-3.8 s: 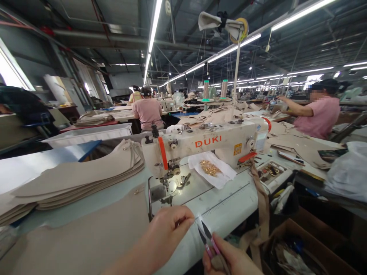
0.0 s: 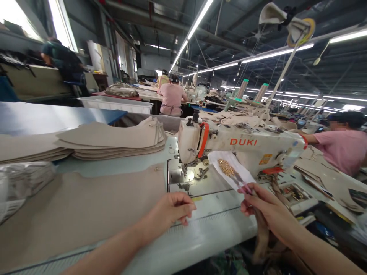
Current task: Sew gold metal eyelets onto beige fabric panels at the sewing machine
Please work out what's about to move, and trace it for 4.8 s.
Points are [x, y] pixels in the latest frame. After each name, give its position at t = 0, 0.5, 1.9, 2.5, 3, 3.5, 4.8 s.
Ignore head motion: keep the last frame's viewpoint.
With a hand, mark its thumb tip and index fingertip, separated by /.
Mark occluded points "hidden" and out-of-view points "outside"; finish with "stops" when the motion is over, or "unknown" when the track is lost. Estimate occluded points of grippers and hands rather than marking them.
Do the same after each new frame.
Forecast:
pink-handled thread snips with beige strap: [242, 186] [208, 177] [195, 173] [194, 175] [195, 172] stops
right hand: [243, 194]/[245, 194] [207, 175]/[206, 181] [195, 175]/[196, 175] [200, 180]/[197, 180] [196, 175]/[198, 174] stops

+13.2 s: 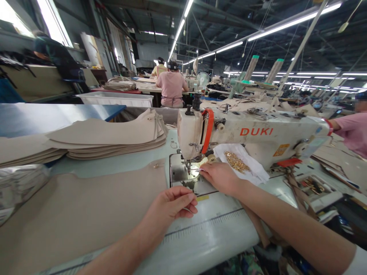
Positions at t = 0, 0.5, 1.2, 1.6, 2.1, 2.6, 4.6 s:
pink-handled thread snips with beige strap: [199, 170] [200, 170] [202, 167] [204, 164] [198, 168] [196, 167] [210, 162]
right hand: [201, 172]/[203, 173] [202, 171]/[205, 173] [205, 169]/[207, 170] [204, 164]/[206, 164] [194, 168]/[193, 169] [195, 165]/[194, 168] [213, 164]/[213, 163]

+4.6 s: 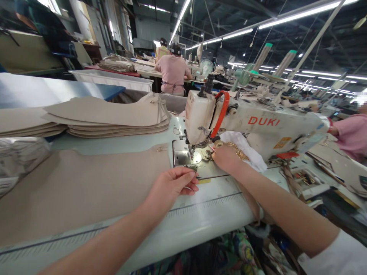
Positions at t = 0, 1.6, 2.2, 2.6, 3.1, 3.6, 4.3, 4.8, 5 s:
pink-handled thread snips with beige strap: [212, 150] [205, 156] [205, 158] [208, 174] [195, 163] [193, 159] stops
left hand: [200, 173]/[197, 177] [203, 174]/[199, 179] [202, 174]/[198, 178] [199, 171]/[196, 175] [172, 174]/[169, 177] [175, 180]/[174, 183] stops
right hand: [214, 152]/[214, 151] [202, 153]/[202, 159] [202, 155]/[204, 160] [203, 167]/[203, 176] [196, 159]/[194, 163] [194, 153]/[192, 157] [194, 156]/[193, 160] [194, 156]/[192, 158] [194, 157]/[194, 160]

